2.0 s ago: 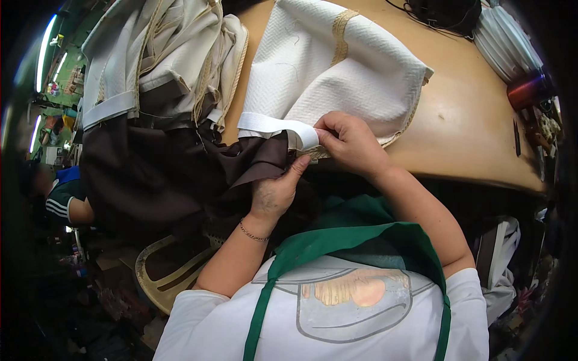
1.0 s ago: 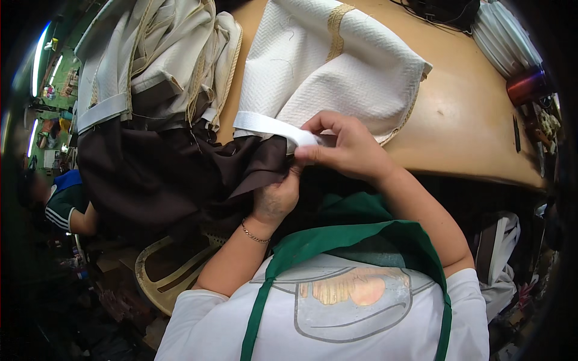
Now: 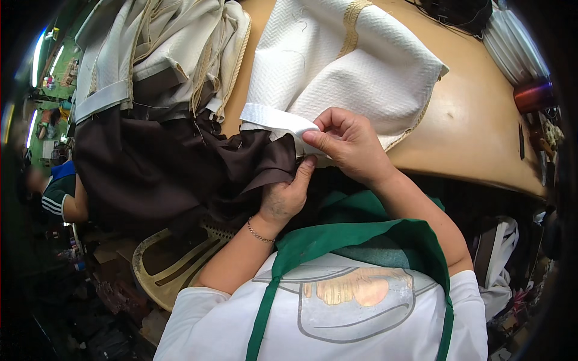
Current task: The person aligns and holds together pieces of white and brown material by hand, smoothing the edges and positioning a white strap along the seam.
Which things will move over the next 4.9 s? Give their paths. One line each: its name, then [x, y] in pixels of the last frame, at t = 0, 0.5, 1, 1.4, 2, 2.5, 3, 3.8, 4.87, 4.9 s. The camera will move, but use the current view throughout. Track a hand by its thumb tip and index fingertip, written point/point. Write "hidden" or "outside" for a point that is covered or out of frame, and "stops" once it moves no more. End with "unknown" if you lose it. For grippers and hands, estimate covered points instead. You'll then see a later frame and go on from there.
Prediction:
white and brown fabric bag: [305, 94] [306, 97] [305, 102] [302, 111] [308, 107] [344, 34] [370, 116] stops
left hand: [314, 160]/[309, 137] [307, 153]/[308, 140] [324, 173]/[318, 155] [325, 174]/[323, 160] [331, 174]/[316, 146] [312, 56]/[295, 49] [367, 150]/[362, 141] [370, 151]/[359, 143] [372, 150]/[365, 146] [373, 151]/[366, 147]
right hand: [303, 138]/[312, 137] [327, 159]/[337, 145] [335, 170]/[339, 165] [332, 171]/[337, 167] [449, 92]/[438, 55] [517, 49]/[511, 57] [479, 123]/[478, 118] [385, 174]/[378, 151] [387, 179]/[392, 152] [388, 179]/[393, 152]

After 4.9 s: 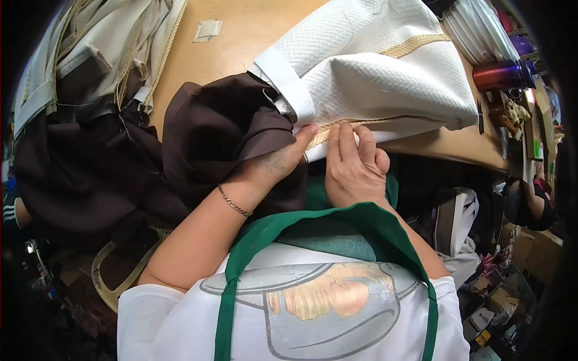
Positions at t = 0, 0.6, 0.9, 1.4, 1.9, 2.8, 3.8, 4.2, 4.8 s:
white and brown fabric bag: [318, 92] [319, 93] [325, 93] [319, 88] [324, 81] [325, 70] [321, 48] [534, 227] [488, 231]
left hand: [318, 129]/[310, 125] [319, 129]/[309, 118] [322, 127]/[309, 120] [310, 132]/[300, 118] [327, 118]/[312, 104] [370, 117]/[363, 121] [159, 165]/[171, 66] [336, 151]/[338, 94] [303, 145]/[304, 112]
right hand: [337, 158]/[341, 128] [381, 136]/[386, 118] [346, 147]/[351, 124] [322, 158]/[351, 116] [325, 162]/[347, 114] [422, 117]/[415, 92] [496, 153]/[519, 137] unknown

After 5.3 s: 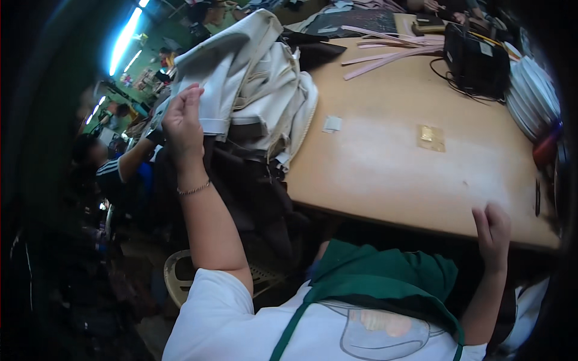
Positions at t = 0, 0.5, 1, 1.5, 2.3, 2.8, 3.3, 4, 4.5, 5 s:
white and brown fabric bag: [210, 104] [217, 97] [119, 127] [151, 165] [291, 137] [368, 153] [384, 144] [376, 155] [375, 160] [378, 160]
left hand: [190, 89]/[196, 87] [205, 42]/[205, 36] [113, 113]/[110, 115] [122, 141]/[119, 142] [239, 19]/[231, 12] [384, 90]/[375, 65] [359, 65]/[364, 58] [387, 217]/[376, 207] [384, 221]/[376, 216] [380, 198]/[385, 209]
right hand: [472, 211]/[484, 222] [439, 193]/[446, 180] [439, 194]/[446, 182] [236, 138]/[221, 111] [327, 144]/[328, 130] [456, 221]/[451, 215] [432, 211]/[439, 203] [409, 231]/[418, 236] [376, 267]/[376, 255] [382, 223]/[384, 218]

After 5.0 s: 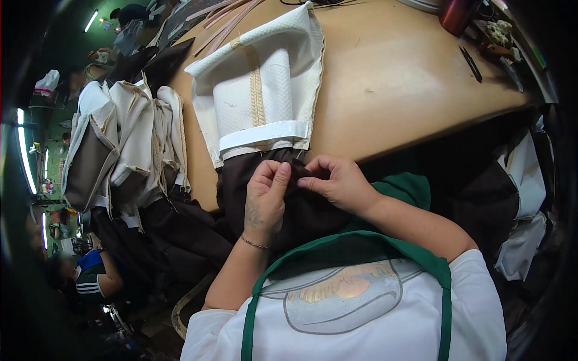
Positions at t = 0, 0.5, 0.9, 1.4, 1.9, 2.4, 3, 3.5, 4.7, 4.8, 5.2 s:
white and brown fabric bag: [262, 122] [264, 123] [266, 128] [260, 135] [251, 133] [263, 160] [255, 170] [259, 127] stops
left hand: [279, 162]/[292, 169] [264, 153]/[280, 153] [312, 217]/[305, 215] [290, 183]/[287, 177] [272, 182]/[267, 174] [279, 178]/[270, 166] [283, 167]/[268, 152] [274, 109]/[255, 93] [270, 154]/[275, 145] stops
right hand: [300, 184]/[302, 176] [288, 186]/[304, 167] [325, 176]/[318, 168] [306, 202]/[307, 194] [289, 219]/[293, 210] [295, 248]/[285, 242] [270, 181]/[261, 170] [256, 66]/[273, 56] [298, 151]/[299, 153] [298, 154]/[299, 152] [299, 161]/[300, 155]

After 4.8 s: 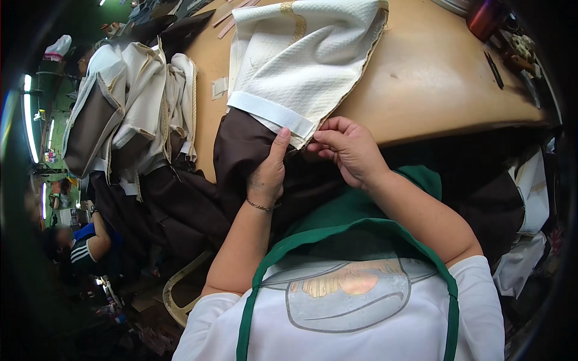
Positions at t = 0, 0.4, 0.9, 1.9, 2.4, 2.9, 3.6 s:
white and brown fabric bag: [280, 99] [280, 98] [281, 99] [274, 104] [268, 107] [270, 118] [271, 117]
left hand: [285, 128]/[291, 120] [282, 128]/[288, 120] [284, 128]/[294, 120] [265, 117]/[283, 109] [258, 124]/[280, 119] [275, 136]/[287, 128] [276, 136]/[287, 128]
right hand: [315, 131]/[317, 129] [317, 137]/[317, 132] [317, 142]/[315, 133] [364, 162]/[353, 155] [313, 146]/[306, 136] [318, 139]/[304, 140] [319, 142]/[309, 136]

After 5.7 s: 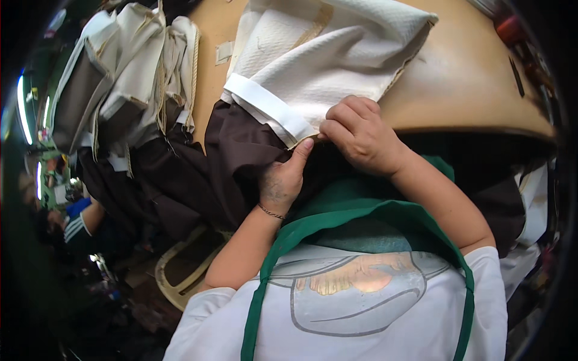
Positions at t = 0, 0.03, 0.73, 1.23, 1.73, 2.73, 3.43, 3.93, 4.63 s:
white and brown fabric bag: [284, 95] [284, 94] [285, 94] [284, 96] [280, 97] [279, 97] [279, 96] [278, 88] [269, 100]
left hand: [309, 141]/[307, 130] [307, 140]/[306, 131] [316, 141]/[320, 123] [312, 136]/[311, 119] [298, 140]/[304, 129] [317, 137]/[321, 121] [295, 147]/[294, 128] [300, 142]/[292, 121] [306, 148]/[288, 124]
right hand: [331, 139]/[330, 131] [329, 140]/[328, 132] [325, 138]/[325, 127] [330, 134]/[333, 128] [324, 135]/[331, 128] [329, 134]/[328, 128] [320, 131]/[328, 124] [317, 121]/[325, 118] [333, 98]/[340, 93]

